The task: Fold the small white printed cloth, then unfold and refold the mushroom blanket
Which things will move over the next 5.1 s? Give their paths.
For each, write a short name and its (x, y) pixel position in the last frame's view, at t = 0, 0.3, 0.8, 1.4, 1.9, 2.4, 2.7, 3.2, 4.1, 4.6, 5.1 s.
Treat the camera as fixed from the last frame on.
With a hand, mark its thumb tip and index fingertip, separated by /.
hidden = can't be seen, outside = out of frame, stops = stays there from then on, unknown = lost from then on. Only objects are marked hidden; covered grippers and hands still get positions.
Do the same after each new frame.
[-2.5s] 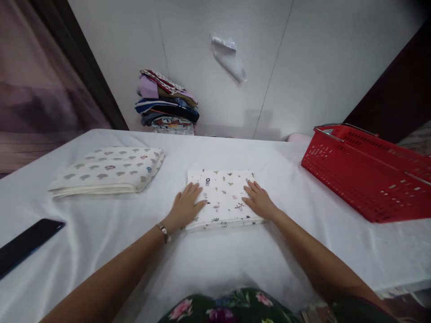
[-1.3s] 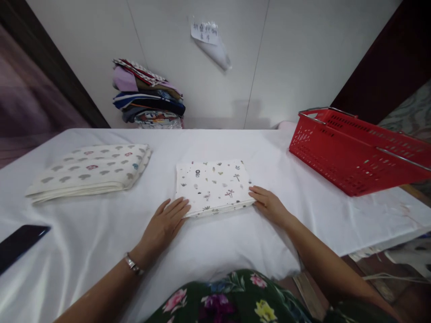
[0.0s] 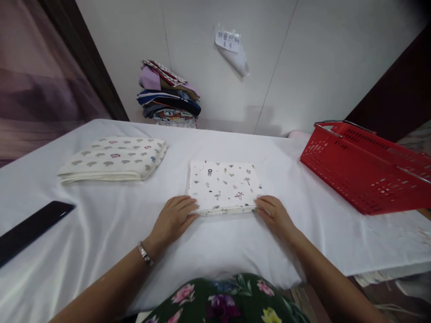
left hand: (195, 214)/(198, 208) (195, 212)/(198, 211) (201, 216)/(205, 204) (200, 212)/(203, 209) (196, 213)/(199, 210) (188, 213)/(196, 209) (191, 213)/(194, 210) (191, 205)/(188, 198) (191, 207)/(199, 201) stops
right hand: (261, 209)/(255, 203) (259, 208)/(255, 208) (242, 211)/(234, 204) (234, 211)/(228, 209) (233, 213)/(226, 209) (229, 214)/(222, 209) (235, 207)/(230, 207) (259, 192)/(262, 189) (241, 200)/(242, 189) (217, 187)/(219, 177) (188, 186)/(190, 174)

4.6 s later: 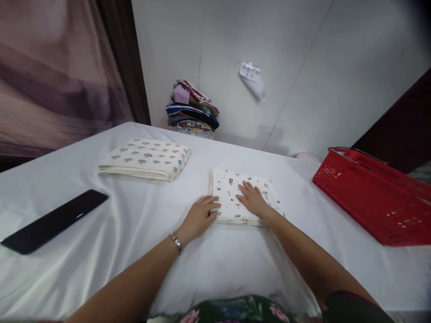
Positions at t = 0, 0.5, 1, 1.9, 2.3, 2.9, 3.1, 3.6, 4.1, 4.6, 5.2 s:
right hand: (238, 196)/(238, 187) (212, 191)/(212, 180) (213, 174)/(209, 172) (215, 180)/(207, 178) (217, 181)/(216, 171) (255, 182)/(255, 177) (271, 191)/(274, 188) (271, 203)/(275, 202) (272, 206)/(277, 204) (275, 205)/(277, 208) (274, 207)/(280, 215)

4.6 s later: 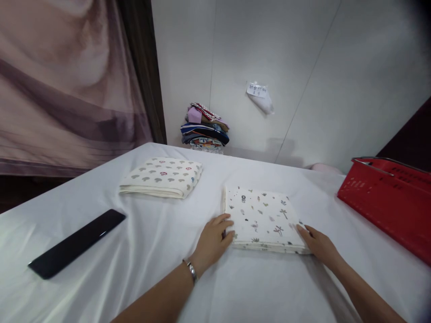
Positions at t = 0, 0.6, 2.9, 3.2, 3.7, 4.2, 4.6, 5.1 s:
left hand: (232, 233)/(235, 226) (232, 232)/(235, 226) (233, 233)/(235, 225) (233, 233)/(234, 225) (234, 224)/(234, 220) (233, 187)/(229, 196) (235, 191)/(229, 193) (237, 199)/(230, 205)
right hand: (299, 226)/(300, 229) (297, 228)/(306, 238) (285, 198)/(290, 198) (286, 189)/(287, 192) (284, 193)/(282, 197) (282, 197)/(285, 192) stops

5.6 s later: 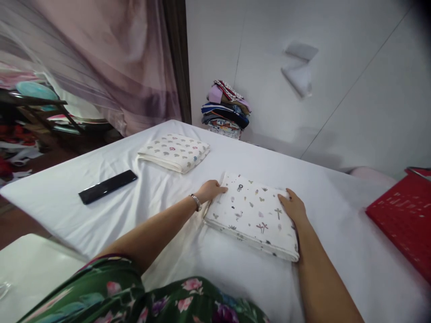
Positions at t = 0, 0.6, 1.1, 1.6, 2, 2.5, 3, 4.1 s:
left hand: (227, 188)/(220, 191) (230, 181)/(223, 188) (226, 192)/(219, 197) (219, 204)/(213, 204) (220, 207)/(213, 205) (224, 199)/(216, 208) (221, 206)/(213, 209) (221, 207)/(216, 206)
right hand: (281, 195)/(286, 190) (281, 195)/(287, 189) (281, 195)/(287, 190) (282, 196)/(288, 189) (281, 193)/(289, 185) (262, 198)/(262, 188) (237, 190)/(240, 180) (223, 179)/(223, 176)

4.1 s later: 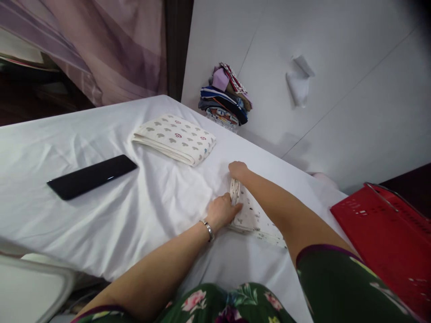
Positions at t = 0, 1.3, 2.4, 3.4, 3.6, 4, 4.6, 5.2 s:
right hand: (232, 176)/(231, 172) (245, 197)/(242, 189) (236, 226)/(233, 220) (301, 252)/(299, 239) (299, 249)/(297, 236) (300, 249)/(297, 237) (297, 235)/(301, 243) (294, 232)/(298, 236)

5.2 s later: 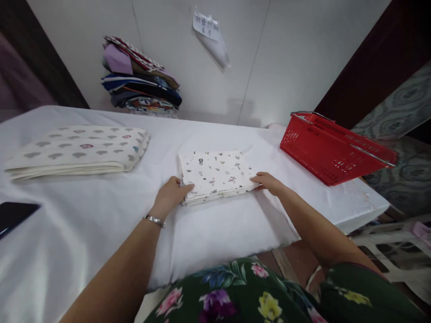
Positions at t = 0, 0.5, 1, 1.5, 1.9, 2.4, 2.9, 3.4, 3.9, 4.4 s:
left hand: (192, 185)/(181, 186) (192, 186)/(181, 187) (191, 187)/(181, 189) (185, 171)/(174, 174) (188, 158)/(176, 160) (191, 161)/(181, 166) (191, 175)/(181, 180) (198, 185)/(193, 180) (209, 196)/(223, 186) (207, 183)/(217, 169)
right hand: (249, 179)/(254, 181) (251, 181)/(252, 174) (248, 169)/(252, 165) (242, 156)/(245, 155) (236, 153)/(239, 151) (235, 153)/(238, 150) (244, 167)/(247, 163) (235, 160)/(233, 151) (221, 160)/(212, 152) (225, 159)/(219, 156)

